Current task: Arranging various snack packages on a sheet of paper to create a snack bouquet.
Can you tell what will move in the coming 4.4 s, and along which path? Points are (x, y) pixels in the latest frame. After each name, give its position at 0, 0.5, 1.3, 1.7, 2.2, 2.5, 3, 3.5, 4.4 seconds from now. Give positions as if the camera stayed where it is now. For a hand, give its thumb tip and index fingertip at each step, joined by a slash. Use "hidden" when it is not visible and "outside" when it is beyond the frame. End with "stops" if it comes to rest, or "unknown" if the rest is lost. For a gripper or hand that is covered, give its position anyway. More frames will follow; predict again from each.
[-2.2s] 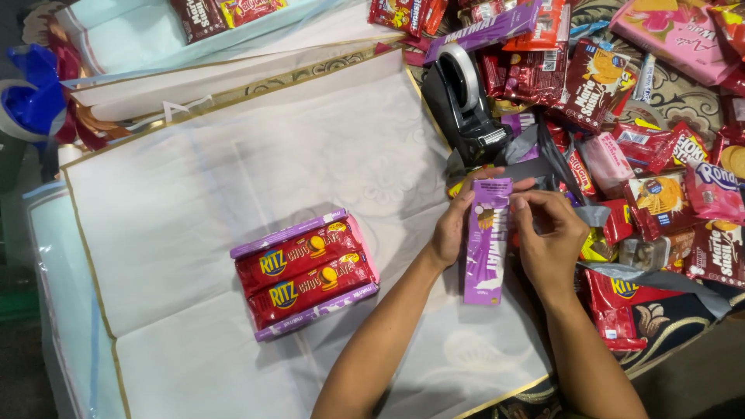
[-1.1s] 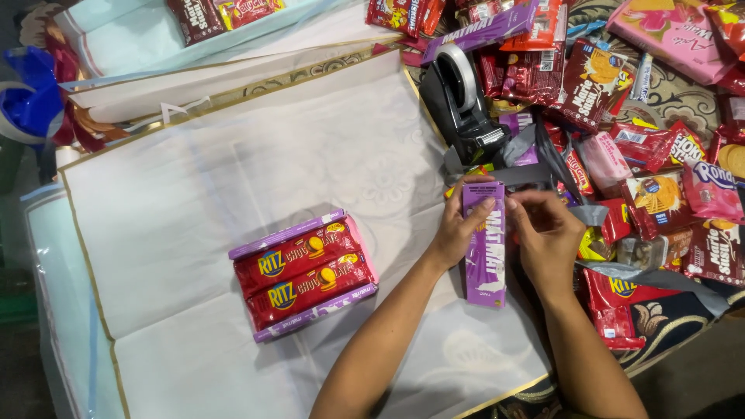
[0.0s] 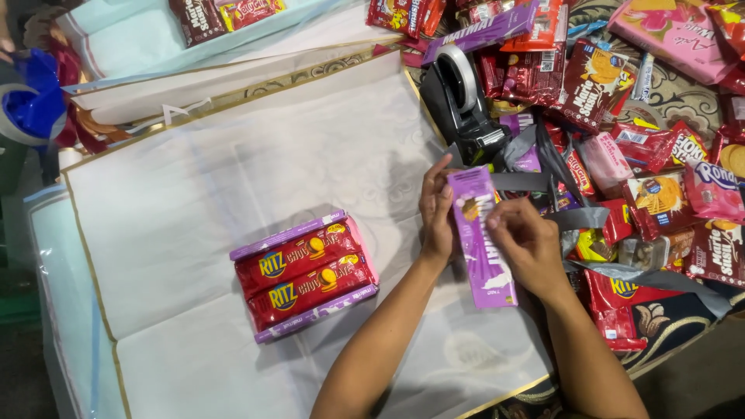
purple Matmat snack box: (482, 237) (602, 119) (602, 119) (602, 119) (602, 119) (602, 119) (602, 119) (602, 119) hidden
orange Snaps packet: (476, 181) (476, 181) (496, 220) (491, 212) (454, 213) (449, 202) (411, 199) (383, 270) (250, 299)
grey satin ribbon: (530, 179) (530, 179) (530, 179) (530, 183) (521, 196) stops
left hand: (456, 190)/(461, 169) (485, 276)/(544, 269) (486, 189)/(481, 182) (509, 210)/(487, 171) (448, 204)/(435, 173) (417, 191)/(400, 171) (375, 195)/(358, 188) (329, 279)/(338, 278) (267, 322)/(221, 297)
right hand: (491, 222)/(495, 211) (590, 195)/(596, 176) (569, 188)/(574, 184) (549, 193)/(555, 193) (493, 233)/(513, 217) (498, 365)/(486, 343) (451, 300)/(451, 294) (383, 303)/(381, 252) (279, 329)/(241, 269)

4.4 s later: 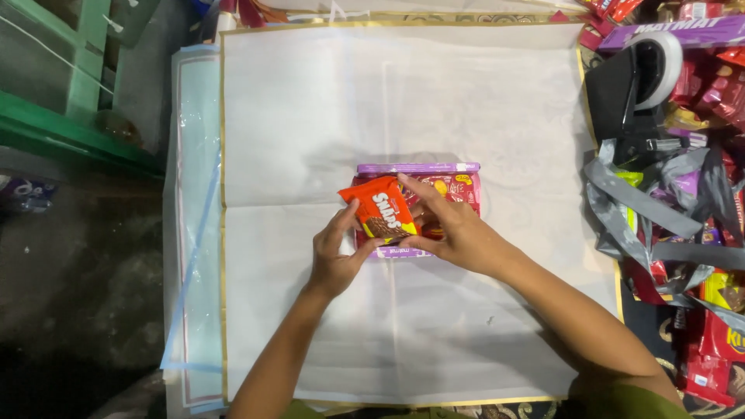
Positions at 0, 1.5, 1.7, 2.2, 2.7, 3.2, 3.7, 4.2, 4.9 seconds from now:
left hand: (379, 240)/(354, 199) (403, 262)/(376, 191) (404, 260)/(381, 195) (405, 261)/(383, 203) (404, 258)/(380, 202) (393, 247)/(388, 218) (391, 248)/(389, 219) (363, 238)/(364, 203) (365, 220)/(366, 197)
right hand: (404, 247)/(399, 177) (397, 248)/(390, 171) (396, 248)/(389, 177) (394, 248)/(390, 177) (390, 245)/(388, 182) (398, 227)/(398, 197) (409, 206)/(409, 194) (433, 198)/(431, 190) (475, 216)/(467, 191)

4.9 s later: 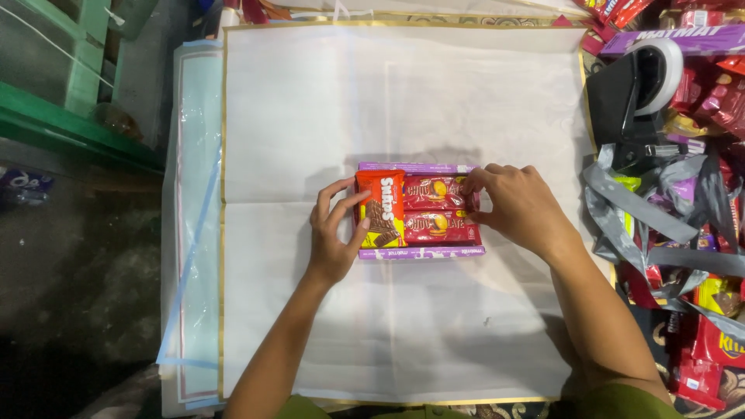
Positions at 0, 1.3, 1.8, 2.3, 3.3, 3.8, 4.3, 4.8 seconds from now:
lime green snack packet: (627, 192) (627, 192) (627, 192) (627, 192) (619, 202) (676, 199) (621, 207) (608, 218)
grey satin ribbon: (660, 218) (660, 218) (665, 207) (645, 214) (650, 217) stops
left hand: (366, 219)/(368, 196) (434, 262)/(414, 213) (609, 269)/(594, 215) (589, 260)/(590, 233) (593, 268)/(616, 232) (594, 287)/(601, 245) (576, 235)/(576, 216) (587, 247)/(576, 230)
right hand: (476, 217)/(468, 192) (512, 228)/(505, 207) (630, 201)/(626, 199) (692, 208)/(684, 203) (619, 220)/(639, 212) (670, 214)/(691, 197) (629, 217)/(636, 179) (627, 204)/(621, 196)

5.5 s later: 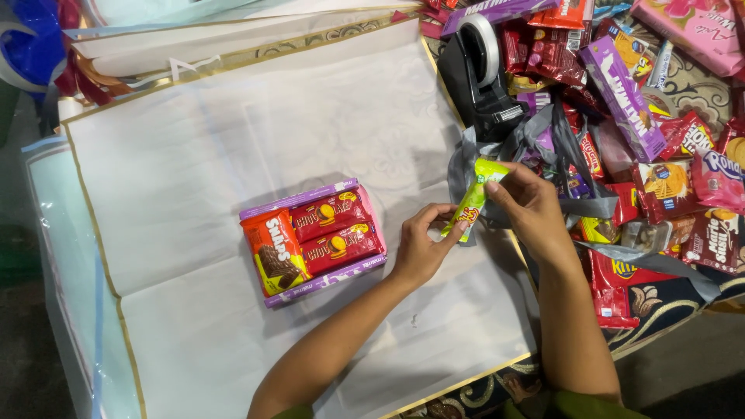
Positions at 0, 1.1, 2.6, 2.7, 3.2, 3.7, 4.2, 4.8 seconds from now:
lime green snack packet: (475, 200) (471, 188) (308, 230) (305, 235) (301, 240) stops
left hand: (466, 223)/(459, 210) (466, 285)/(459, 255) (246, 296)/(271, 254) (259, 300)/(284, 259) (273, 297)/(289, 260) (280, 301)/(291, 261) stops
right hand: (486, 185)/(485, 165) (466, 229)/(476, 150) (322, 266)/(303, 188) (324, 269)/(302, 194) (318, 276)/(298, 215) (312, 256)/(300, 205) (329, 216)/(318, 202) (306, 260)/(288, 218)

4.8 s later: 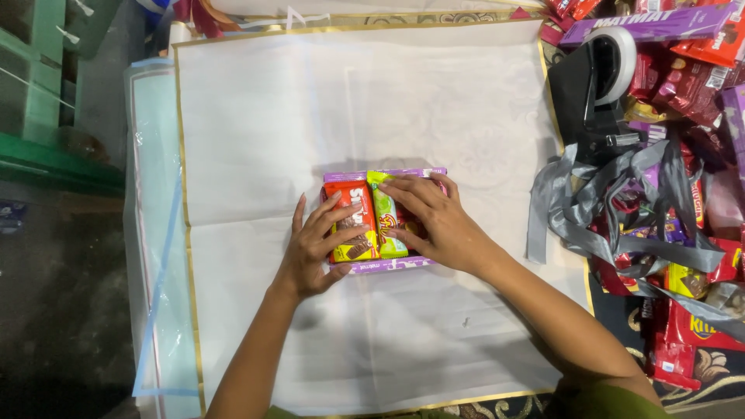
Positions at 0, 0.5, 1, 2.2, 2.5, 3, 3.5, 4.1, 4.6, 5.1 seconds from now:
left hand: (353, 268)/(367, 233) (354, 267)/(368, 232) (374, 313)/(393, 256) (385, 274)/(377, 243) (344, 237)/(351, 214) (354, 235)/(352, 212) (355, 235)/(352, 211) (355, 235)/(352, 212) (354, 235)/(352, 211) (343, 234)/(357, 215)
right hand: (389, 235)/(382, 190) (387, 238)/(382, 197) (395, 235)/(383, 197) (389, 239)/(385, 195) (387, 242)/(385, 196) (387, 242)/(386, 201) (391, 221)/(400, 166) (391, 226)/(386, 184) (393, 231)/(386, 184) (394, 230)/(387, 190)

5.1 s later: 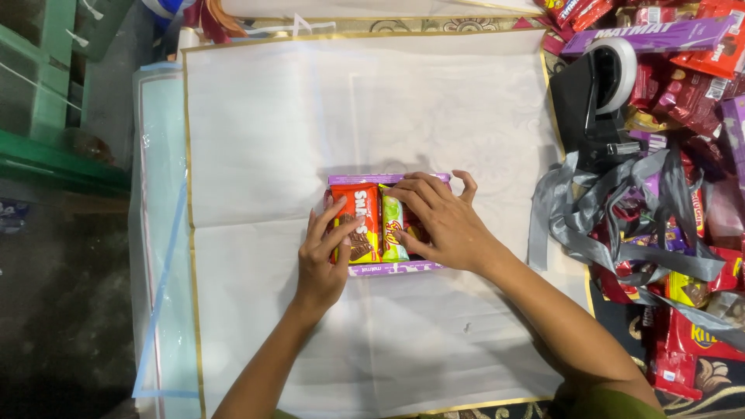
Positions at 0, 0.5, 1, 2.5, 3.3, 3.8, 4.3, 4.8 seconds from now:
grey satin ribbon: (617, 213) (617, 213) (617, 213) (617, 213) (617, 213) (650, 212) (646, 201) (643, 200)
left hand: (346, 237)/(360, 218) (364, 254)/(372, 223) (361, 259)/(369, 223) (310, 234)/(293, 198) (623, 301)/(636, 268) (635, 250)/(631, 228) (611, 239)/(633, 222) (632, 246)/(631, 229)
right hand: (396, 234)/(390, 194) (392, 239)/(386, 196) (391, 244)/(385, 192) (399, 241)/(394, 182) (682, 188)/(687, 176) outside (743, 212)/(721, 216) (729, 200)/(723, 212)

